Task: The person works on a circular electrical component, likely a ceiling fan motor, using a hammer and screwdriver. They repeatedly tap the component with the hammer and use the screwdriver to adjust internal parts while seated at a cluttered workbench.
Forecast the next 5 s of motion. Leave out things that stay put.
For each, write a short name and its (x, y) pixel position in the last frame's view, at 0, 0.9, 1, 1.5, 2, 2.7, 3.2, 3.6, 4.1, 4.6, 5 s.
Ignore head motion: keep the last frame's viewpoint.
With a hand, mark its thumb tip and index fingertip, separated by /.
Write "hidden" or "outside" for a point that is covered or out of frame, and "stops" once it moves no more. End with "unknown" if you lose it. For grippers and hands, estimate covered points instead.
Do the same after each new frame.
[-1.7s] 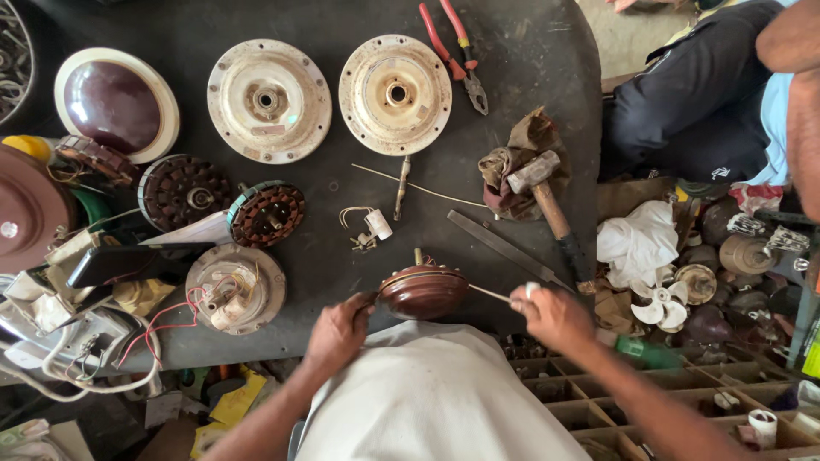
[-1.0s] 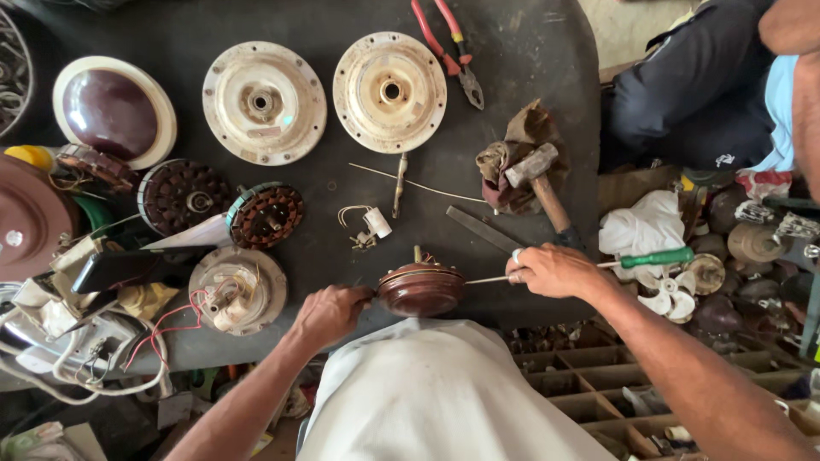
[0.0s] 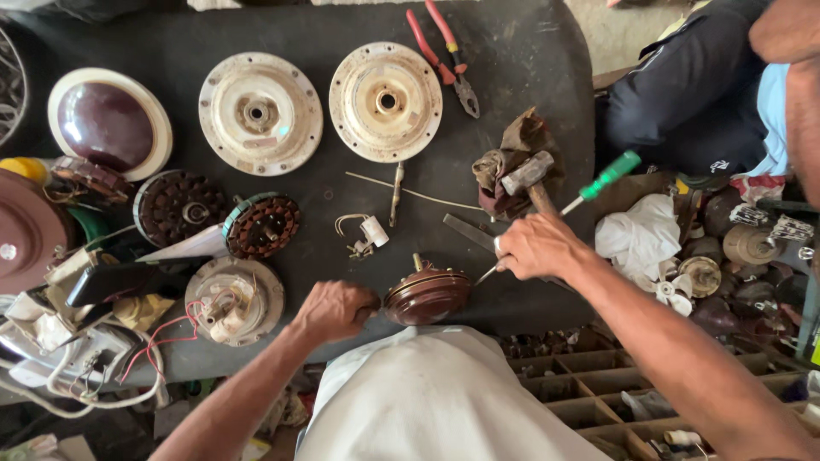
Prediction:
maroon ceiling fan motor: (427, 296) (418, 294) (417, 292) (422, 295) (420, 297) (420, 295) (417, 295) (419, 301) (421, 309) (450, 294) (439, 297)
long green-handled screwdriver: (559, 218) (574, 275) (571, 312) (552, 332) (578, 282) (573, 276) (522, 338) (535, 338) (526, 248) (518, 274) (518, 274)
small red and yellow screwdriver: (365, 313) (360, 305) (359, 308) (363, 318) (359, 320) hidden hidden hidden (363, 316) (463, 248) (463, 248)
left hand: (372, 308)/(378, 303) (369, 308)/(373, 301) (370, 307)/(371, 298) (373, 314)/(373, 306) (368, 318)/(371, 310) (363, 315)/(367, 309) (368, 315)/(368, 309) (369, 320)/(368, 312) (358, 317)/(367, 303) (460, 258)/(448, 257) (430, 281)/(432, 272)
right hand: (503, 265)/(506, 260) (503, 285)/(511, 281) (498, 296)/(507, 299) (501, 311)/(506, 318) (503, 291)/(511, 287) (501, 283)/(507, 279) (481, 310)/(480, 317) (487, 311)/(488, 320) (515, 244)/(508, 238) (516, 242)/(513, 232) (497, 278)/(494, 269)

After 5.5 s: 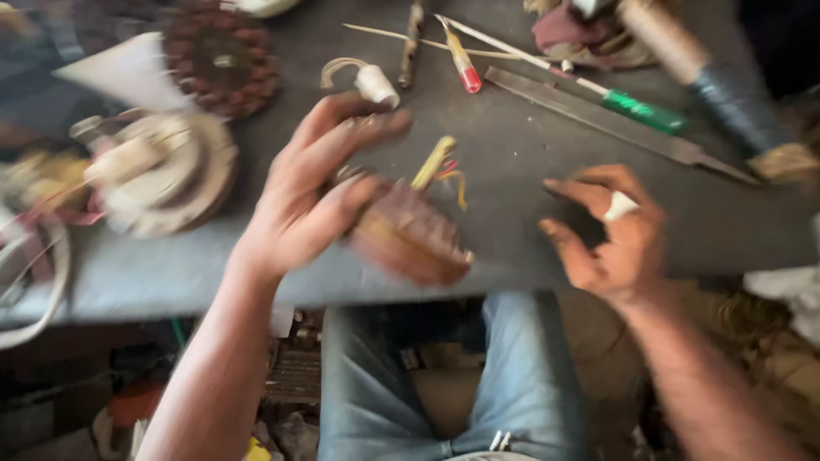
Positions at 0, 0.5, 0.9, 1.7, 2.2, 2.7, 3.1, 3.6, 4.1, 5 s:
maroon ceiling fan motor: (407, 233) (429, 191) (421, 155) (401, 128) (404, 124) (404, 122) (402, 123) (399, 135) (404, 140) (388, 131)
wooden-handled hammer: (692, 61) (692, 61) outside (578, 247) (541, 228) (566, 292) (572, 274) (598, 313) (504, 286) (715, 164)
left hand: (372, 193)/(389, 132) (386, 98)/(374, 73) (417, 92)/(396, 41) (423, 36)/(413, 0) (406, 30)/outside (398, 46)/(404, 11) (382, 41)/(381, 8) (384, 56)/(383, 22) (388, 63)/(386, 29) (346, 58)/(360, 55)
right hand: (550, 224)/(558, 189) (430, 275)/(456, 233) (668, 11)/outside (626, 248)/(576, 215) (555, 213)/(528, 215) (568, 293)/(547, 252) (572, 264)/(555, 239) (517, 259)/(513, 240) (476, 276)/(479, 244) (416, 217)/(455, 90)

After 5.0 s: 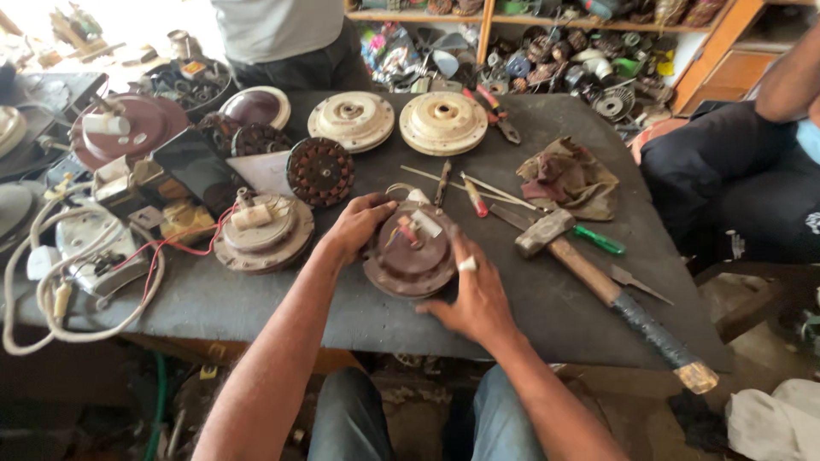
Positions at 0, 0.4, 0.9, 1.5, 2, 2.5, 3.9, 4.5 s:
maroon ceiling fan motor: (411, 250) (446, 269) (458, 265) (466, 268) (469, 263) (477, 239) (476, 216) (472, 243)
left hand: (393, 206)/(399, 208) (415, 225)/(423, 230) (424, 318)/(419, 213) (440, 321)/(432, 220) (444, 308)/(430, 229) (447, 245)/(429, 205) (428, 195)/(418, 214) (427, 199)/(420, 213)
right hand: (419, 311)/(461, 226) (450, 319)/(517, 236) (462, 315)/(527, 236) (476, 314)/(522, 240) (486, 302)/(515, 249) (509, 254)/(524, 235) (527, 209)/(541, 218) (529, 227)/(526, 245)

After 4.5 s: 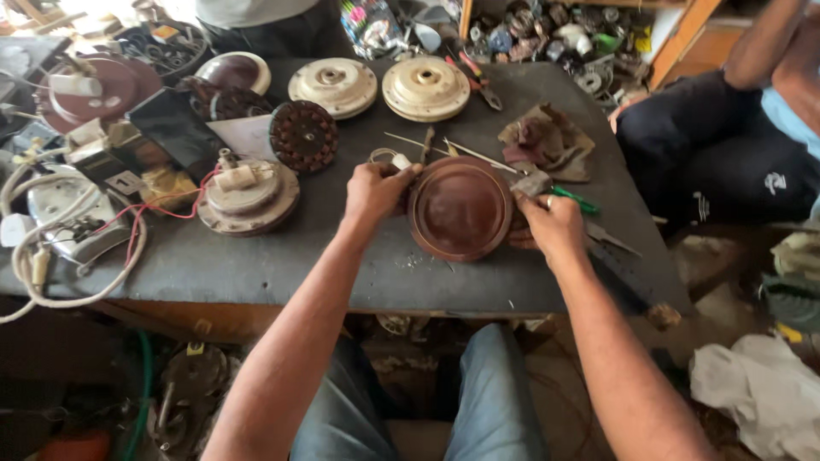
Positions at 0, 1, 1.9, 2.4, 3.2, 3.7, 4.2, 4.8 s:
maroon ceiling fan motor: (460, 209) (446, 179) (461, 196) (495, 174) (460, 143) (458, 170) (455, 185) (453, 196)
long green-handled screwdriver: (523, 178) (523, 178) (523, 178) (523, 178) outside (617, 37) (616, 68) (599, 108)
small red and yellow screwdriver: (453, 158) (453, 158) (453, 158) (453, 158) (390, 135) (366, 216) (374, 228) (371, 218)
left hand: (414, 165)/(407, 180) (405, 192)/(381, 218) (401, 224)/(386, 259) (452, 191)/(422, 216) (382, 121)/(362, 120) (355, 206)/(362, 213) (381, 226)/(370, 237) (377, 232)/(367, 237)
right hand: (516, 193)/(513, 212) (513, 234)/(516, 248) (513, 229)/(536, 245) (551, 232)/(561, 245) (531, 97)/(521, 95) (586, 158)/(575, 170) (576, 161)/(571, 177) (564, 171)/(560, 185)

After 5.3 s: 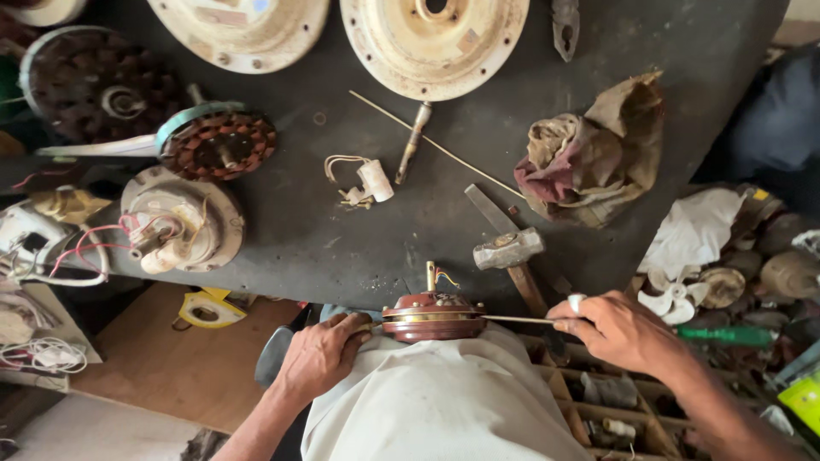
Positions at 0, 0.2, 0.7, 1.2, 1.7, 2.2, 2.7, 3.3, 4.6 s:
maroon ceiling fan motor: (433, 318) (434, 314) (440, 310) (436, 314) (434, 311) (433, 321) (458, 307) (439, 258) (366, 425)
long green-handled screwdriver: (628, 328) (622, 318) (592, 367) (617, 337) (604, 360) (482, 356) stops
small red and yellow screwdriver: (359, 329) (362, 325) (369, 328) (368, 333) (365, 330) (383, 257) (380, 247) stops
left hand: (362, 337)/(364, 323) (367, 332)/(369, 320) (376, 330)/(375, 319) (377, 332)/(375, 319) (370, 337)/(366, 327) (378, 296)/(366, 292) (405, 309)/(399, 303) (389, 248)/(391, 220) (311, 406)/(279, 404)
right hand: (557, 324)/(548, 312) (557, 315)/(546, 305) (547, 338)/(543, 328) (550, 319)/(543, 314) (553, 340)/(553, 334) (511, 294)/(517, 263) (505, 333)/(495, 296) (456, 296)/(486, 246) (411, 416)/(416, 444)

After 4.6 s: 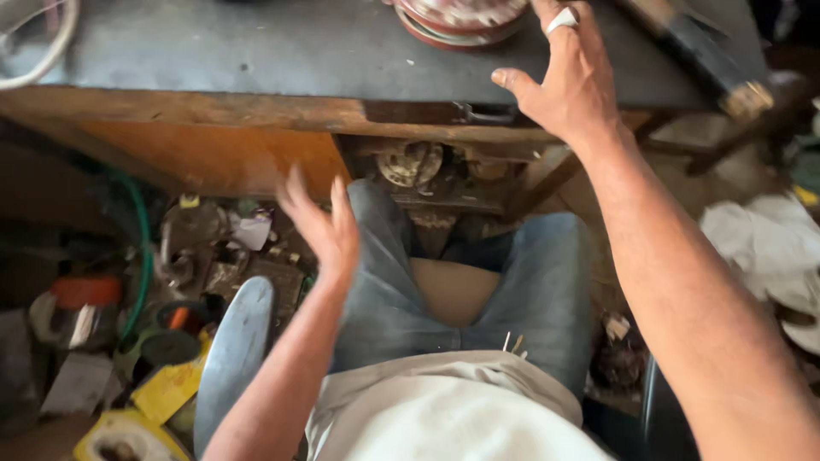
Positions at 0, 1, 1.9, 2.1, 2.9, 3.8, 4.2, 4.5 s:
maroon ceiling fan motor: (461, 18) (461, 18) (461, 18) (461, 18) (461, 18) outside outside outside
left hand: (336, 169)/(285, 148) outside outside outside outside outside outside outside
right hand: (505, 77)/(536, 1) (529, 83)/(532, 69) unknown

